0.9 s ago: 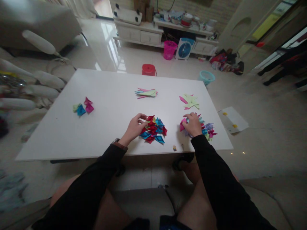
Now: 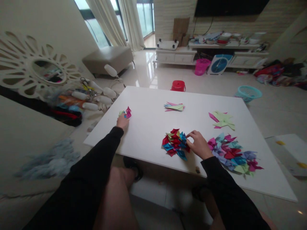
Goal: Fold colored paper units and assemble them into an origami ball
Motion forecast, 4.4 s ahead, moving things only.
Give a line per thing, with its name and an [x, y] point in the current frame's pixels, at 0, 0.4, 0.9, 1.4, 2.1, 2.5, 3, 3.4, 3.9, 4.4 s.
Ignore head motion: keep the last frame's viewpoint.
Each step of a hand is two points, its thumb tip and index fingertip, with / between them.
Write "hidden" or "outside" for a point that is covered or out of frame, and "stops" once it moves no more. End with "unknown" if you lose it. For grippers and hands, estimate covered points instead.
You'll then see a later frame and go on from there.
magenta folded paper unit: [128, 116] [139, 116] [181, 145] [177, 143] [172, 148] stops
blue folded paper unit: [125, 116] [125, 116] [125, 116] [125, 116] [125, 116] [125, 116] [125, 116] [145, 121] [177, 129] [171, 123]
left hand: [128, 120]/[127, 116] [137, 118]/[138, 118] [175, 145]/[178, 146] [174, 142]/[177, 141] [164, 131]/[168, 128] [158, 128]/[161, 126] unknown
right hand: [187, 139]/[186, 139] [193, 139]/[191, 139] [189, 139]/[187, 138] [179, 140]/[179, 142] [172, 147]/[172, 147] [175, 144]/[175, 145] [183, 141]/[182, 143] [190, 140]/[189, 142] [197, 138]/[195, 139] [187, 134]/[186, 135]

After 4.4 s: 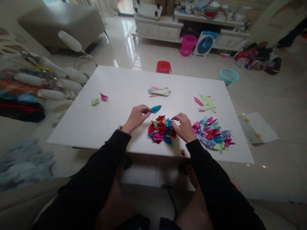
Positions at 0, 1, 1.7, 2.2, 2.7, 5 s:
blue folded paper unit: [155, 109] [154, 121] [156, 121] [154, 116] [152, 123] [153, 124]
left hand: [151, 113]/[152, 113] [155, 124]/[158, 121] [158, 124]/[158, 124] [151, 118]/[153, 119] [148, 125]/[151, 124] [97, 103]/[95, 105]
right hand: [173, 121]/[171, 122] [163, 124]/[157, 123] [165, 126]/[160, 122] [166, 124]/[163, 122] [168, 125]/[164, 121] unknown

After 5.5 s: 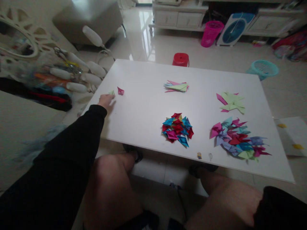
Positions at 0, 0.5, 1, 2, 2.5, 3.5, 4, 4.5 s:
light green folded paper unit: [114, 98] [116, 102] [195, 135] [190, 133] [186, 137] stops

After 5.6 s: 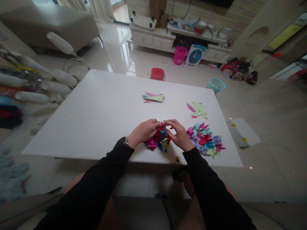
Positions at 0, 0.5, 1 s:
left hand: [156, 130]/[159, 130] [157, 131]/[158, 128] [155, 124]/[155, 125]
right hand: [167, 130]/[162, 123] [164, 132]/[160, 131] [177, 122]/[175, 118]

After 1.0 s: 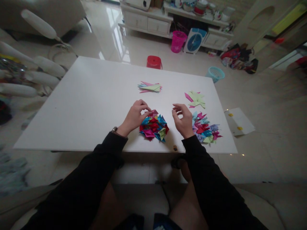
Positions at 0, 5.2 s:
left hand: [152, 113]/[152, 114] [173, 179]/[170, 181]
right hand: [174, 110]/[172, 106] [160, 133]/[163, 118]

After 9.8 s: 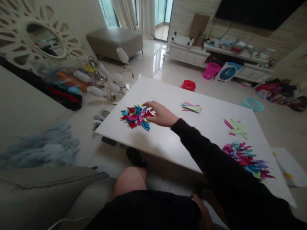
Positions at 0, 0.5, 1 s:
right hand: [145, 117]/[140, 107] [143, 129]/[140, 122] [258, 159]/[261, 156]

